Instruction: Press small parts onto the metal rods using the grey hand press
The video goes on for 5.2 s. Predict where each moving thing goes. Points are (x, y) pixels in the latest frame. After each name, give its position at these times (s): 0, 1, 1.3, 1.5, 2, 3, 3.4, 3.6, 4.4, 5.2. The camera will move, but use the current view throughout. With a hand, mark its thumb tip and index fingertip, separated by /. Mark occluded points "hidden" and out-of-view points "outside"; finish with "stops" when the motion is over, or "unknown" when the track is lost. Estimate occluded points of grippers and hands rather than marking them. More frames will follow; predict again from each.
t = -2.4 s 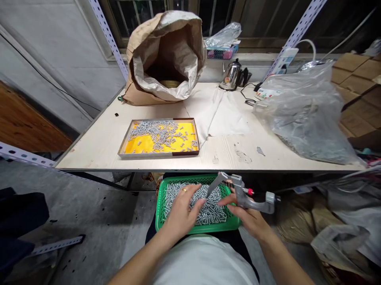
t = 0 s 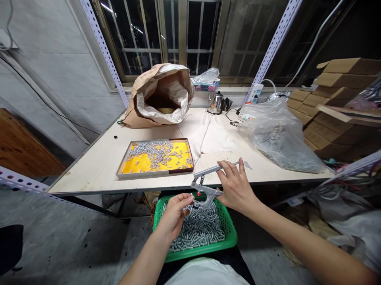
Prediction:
grey hand press: (207, 190) (203, 193) (202, 190) (200, 183) (194, 190) (216, 193) (207, 185) (202, 186) (202, 192) (197, 185)
small metal part: hidden hidden hidden hidden hidden hidden (171, 177) (187, 188) (193, 201) (187, 195)
left hand: (196, 197)/(193, 199) (195, 203)/(191, 204) (188, 196)/(190, 194) (181, 189)/(187, 192) (189, 196)/(190, 201) (146, 150)/(144, 152) (171, 174)/(170, 175) (190, 189)/(187, 190) (196, 201)/(193, 202) (187, 191)/(190, 198)
right hand: (216, 187)/(215, 171) (208, 193)/(209, 174) (212, 185)/(208, 173) (210, 180)/(210, 176) (200, 183)/(205, 176) (226, 189)/(226, 178) (220, 182)/(218, 170) (216, 182)/(212, 170) (215, 190)/(212, 171) (206, 183)/(209, 177)

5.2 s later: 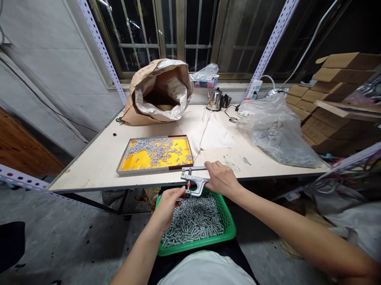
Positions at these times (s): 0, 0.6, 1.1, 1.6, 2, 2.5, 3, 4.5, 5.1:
grey hand press: (196, 180) (211, 194) (213, 195) (206, 185) (203, 184) (202, 186) (202, 187) (218, 197) (212, 194)
small metal part: (187, 190) (184, 205) hidden hidden hidden hidden hidden hidden hidden
small metal part: hidden hidden hidden (186, 183) (193, 190) (193, 194) (192, 195) hidden hidden
left hand: (187, 186)/(190, 193) (182, 199)/(182, 202) (148, 153)/(148, 149) (186, 180)/(180, 171) (195, 188)/(183, 177) (193, 193)/(185, 174) (194, 194)/(185, 174) (166, 180)/(167, 179) (147, 157)/(146, 158)
right hand: (205, 178)/(208, 172) (223, 186)/(220, 171) (224, 189)/(222, 177) (219, 180)/(217, 167) (217, 181)/(214, 167) (212, 182)/(214, 168) (213, 181)/(212, 170) (225, 192)/(227, 180) (222, 192)/(222, 178)

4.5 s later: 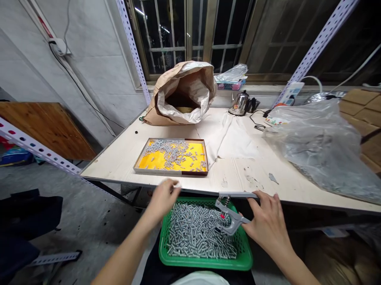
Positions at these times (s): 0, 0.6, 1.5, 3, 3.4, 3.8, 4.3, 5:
grey hand press: (232, 215) (226, 210) (210, 202) (211, 189) (208, 191) (211, 200) (213, 205) (228, 214)
small metal part: hidden (161, 157) (199, 210) (200, 200) (199, 203) (201, 212) (204, 216) hidden
left hand: (178, 184)/(179, 183) (162, 157)/(161, 158) (202, 213)/(197, 212) (191, 191)/(194, 195) (196, 191)/(201, 205) (206, 212)/(202, 214) (206, 216)/(204, 218) (164, 158)/(163, 158)
right hand: (242, 211)/(246, 198) (239, 210)/(240, 194) (223, 200)/(222, 181) (224, 188)/(225, 178) (220, 190)/(221, 186) (219, 192)/(222, 177) (225, 201)/(225, 187) (239, 214)/(239, 197)

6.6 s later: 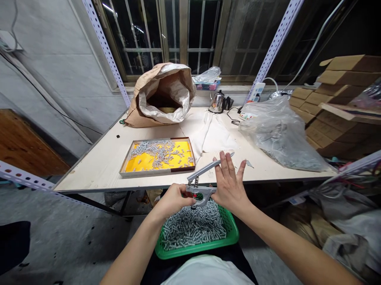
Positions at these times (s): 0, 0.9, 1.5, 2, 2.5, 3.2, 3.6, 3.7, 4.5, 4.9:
grey hand press: (204, 190) (201, 189) (197, 182) (201, 193) (215, 200) (212, 189) (203, 177) (202, 178) (202, 184) (201, 187)
small metal part: (195, 199) (192, 197) (190, 192) (189, 199) hidden hidden hidden hidden hidden hidden
small metal part: hidden hidden hidden hidden hidden hidden (179, 172) (185, 179) (193, 191) (192, 195)
left hand: (196, 203)/(196, 203) (193, 192)/(194, 191) (194, 193)/(192, 196) (188, 201)/(189, 207) (191, 220)/(190, 226) (145, 160)/(146, 159) (179, 170)/(176, 171) (188, 180)/(185, 181) (197, 192)/(194, 194) (195, 198)/(193, 202)
right hand: (210, 185)/(214, 162) (210, 180)/(211, 167) (209, 178)/(211, 174) (218, 191)/(213, 174) (228, 192)/(225, 175) (224, 183)/(222, 171) (213, 173)/(213, 156) (212, 175)/(212, 157) (216, 182)/(213, 162) (215, 185)/(210, 165)

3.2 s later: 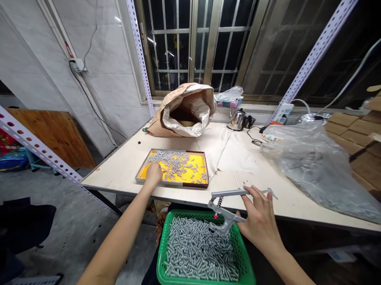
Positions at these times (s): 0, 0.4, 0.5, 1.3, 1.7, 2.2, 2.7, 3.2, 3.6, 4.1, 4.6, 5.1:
grey hand press: (226, 214) (217, 197) (215, 198) (216, 205) (214, 209) (212, 207) (210, 198) (212, 217) (232, 226) (232, 224) (226, 223) (226, 214)
small metal part: hidden (192, 187) (198, 197) (205, 211) (203, 216) (201, 217) (203, 206) (203, 224) hidden hidden hidden hidden
left hand: (160, 168)/(161, 167) (192, 185)/(189, 185) (201, 197)/(197, 198) (209, 214)/(206, 216) (206, 219)/(204, 223) (205, 216)/(204, 220) (194, 200)/(199, 205) (204, 222)/(200, 227) (184, 209)/(184, 203) (161, 172)/(163, 173) (170, 168)/(169, 169) (176, 171)/(175, 172)
right hand: (241, 209)/(239, 194) (229, 196)/(230, 177) (227, 197)/(229, 177) (231, 207)/(230, 183) (230, 210)/(226, 185) (230, 203)/(224, 187) (221, 200)/(224, 196) (221, 207)/(225, 194) (239, 220)/(245, 208) (244, 224)/(245, 208) (239, 222)/(238, 206) (236, 213)/(238, 198)

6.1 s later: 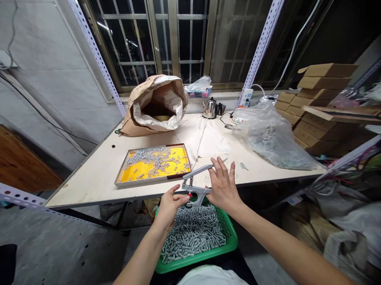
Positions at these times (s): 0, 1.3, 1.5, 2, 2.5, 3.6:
grey hand press: (198, 191) (196, 195) (195, 194) (192, 190) (195, 196) (215, 202)
small metal part: (189, 197) (187, 205) (187, 206) (184, 197) (187, 207) hidden
left hand: (191, 196)/(180, 185) (191, 205)/(181, 183) (190, 204)/(181, 183) (176, 189)/(180, 194) (191, 206)/(187, 210) (149, 160)/(147, 161)
right hand: (209, 186)/(207, 168) (205, 189)/(205, 174) (206, 185)/(204, 178) (202, 186)/(204, 183) (204, 189)/(204, 178) (222, 197)/(224, 185)

